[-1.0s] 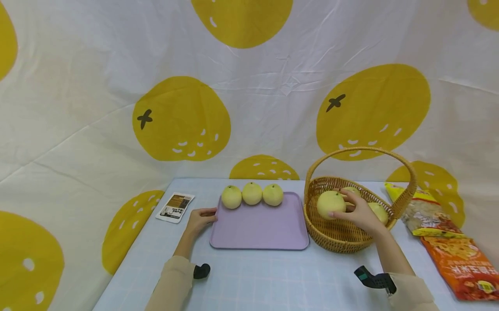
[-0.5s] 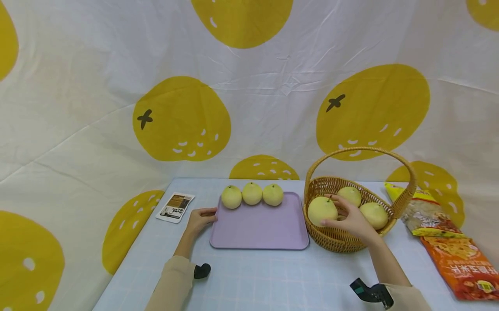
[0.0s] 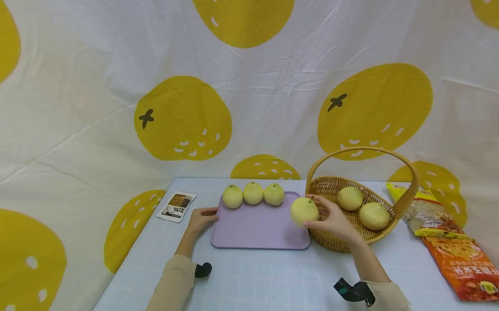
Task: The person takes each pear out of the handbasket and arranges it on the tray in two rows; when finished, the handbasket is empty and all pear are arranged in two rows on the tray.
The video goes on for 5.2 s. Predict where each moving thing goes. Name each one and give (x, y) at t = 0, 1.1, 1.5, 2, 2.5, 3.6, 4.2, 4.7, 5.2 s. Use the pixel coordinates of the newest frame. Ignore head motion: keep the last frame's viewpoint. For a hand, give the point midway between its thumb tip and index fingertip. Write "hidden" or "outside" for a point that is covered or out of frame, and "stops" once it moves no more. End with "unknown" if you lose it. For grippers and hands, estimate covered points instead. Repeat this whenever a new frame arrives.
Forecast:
yellow pear: (304, 212) (246, 230) (236, 232) (225, 232) stops
right hand: (306, 211) (245, 229) (234, 230) (224, 230) (224, 231) (261, 220) (302, 209) (340, 184) (354, 181)

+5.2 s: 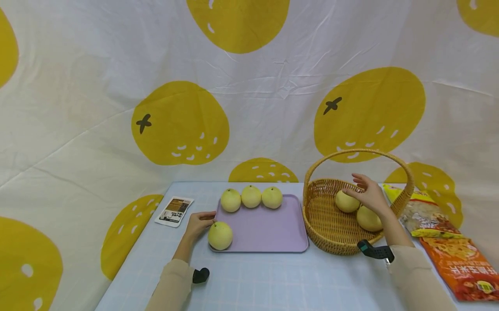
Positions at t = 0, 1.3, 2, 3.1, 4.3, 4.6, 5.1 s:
yellow pear: (347, 201) (340, 202) (341, 201) (286, 236) (261, 237) (258, 236) (256, 237)
right hand: (350, 183) (341, 200) (346, 194) (289, 235) (262, 235) (259, 234) (256, 235)

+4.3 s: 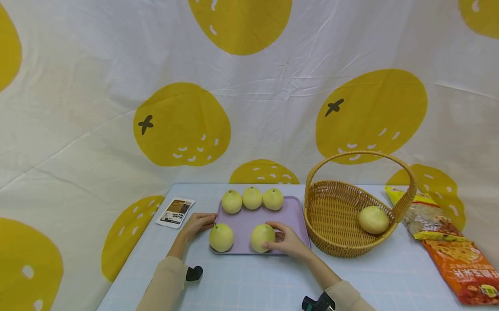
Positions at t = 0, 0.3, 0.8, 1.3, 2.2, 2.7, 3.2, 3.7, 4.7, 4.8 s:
yellow pear: (263, 238) (260, 238) (257, 238) (257, 238) (250, 238) (246, 238) stops
yellow pear: (373, 220) (373, 220) (373, 220) (373, 220) (373, 220) (373, 220) (373, 220) (373, 220) (354, 219) (352, 220)
right hand: (264, 236) (260, 236) (258, 236) (257, 237) (251, 236) (254, 239) (292, 226) (339, 205) (355, 219) (353, 219)

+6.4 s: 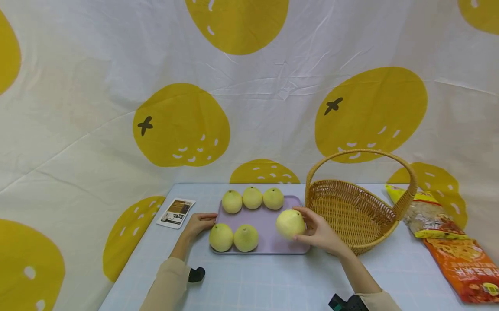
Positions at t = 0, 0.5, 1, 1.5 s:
yellow pear: (291, 225) (277, 238) (273, 237) (271, 237)
right hand: (293, 225) (279, 237) (274, 237) (273, 238)

